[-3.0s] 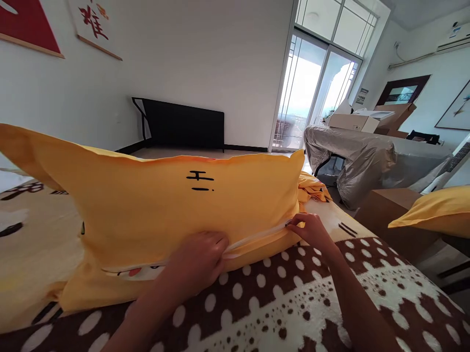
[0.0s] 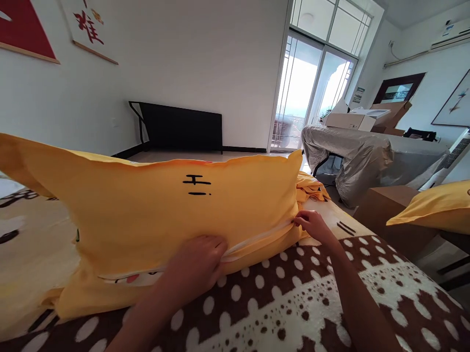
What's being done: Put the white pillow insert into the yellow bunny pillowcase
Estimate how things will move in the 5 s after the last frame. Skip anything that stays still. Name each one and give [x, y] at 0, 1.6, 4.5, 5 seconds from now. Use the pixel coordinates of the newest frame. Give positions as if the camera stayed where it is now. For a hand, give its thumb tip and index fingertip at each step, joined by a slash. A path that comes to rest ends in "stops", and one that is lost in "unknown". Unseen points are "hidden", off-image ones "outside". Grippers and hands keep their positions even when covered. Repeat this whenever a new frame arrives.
pillow in yellow bunny pillowcase: [184, 226] [202, 218] [176, 298] [180, 269]
left hand: [216, 258]/[217, 264] [182, 224]/[182, 227] [7, 238]/outside outside/[13, 332]
right hand: [297, 219]/[297, 226] [296, 220]/[297, 223] [303, 205]/[302, 212] [306, 242]/[302, 247]

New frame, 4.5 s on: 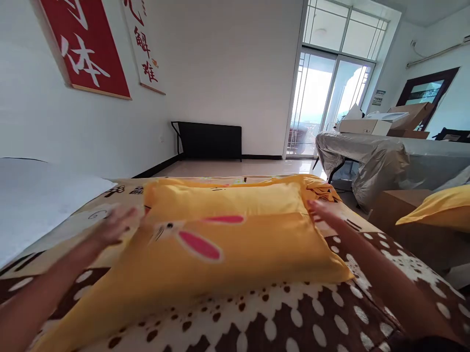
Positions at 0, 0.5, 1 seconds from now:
pillow in yellow bunny pillowcase: [217, 249] [218, 233] [219, 242]
left hand: [142, 202]/[129, 204] [134, 251]/[136, 256] [176, 223]/[176, 210]
right hand: [306, 198]/[306, 204] [308, 226]/[306, 232] [287, 213]/[283, 203]

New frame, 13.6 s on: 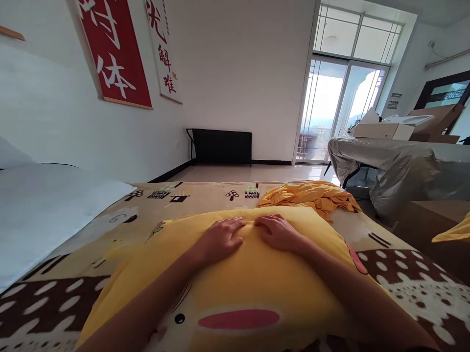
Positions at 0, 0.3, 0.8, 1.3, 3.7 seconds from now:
left hand: [239, 237]/[245, 223] [208, 244]/[218, 230] [160, 258]/[166, 248] unknown
right hand: [264, 232]/[253, 226] [288, 230]/[278, 223] [320, 238]/[311, 230] [299, 205]/[293, 202] [299, 200]/[297, 195]

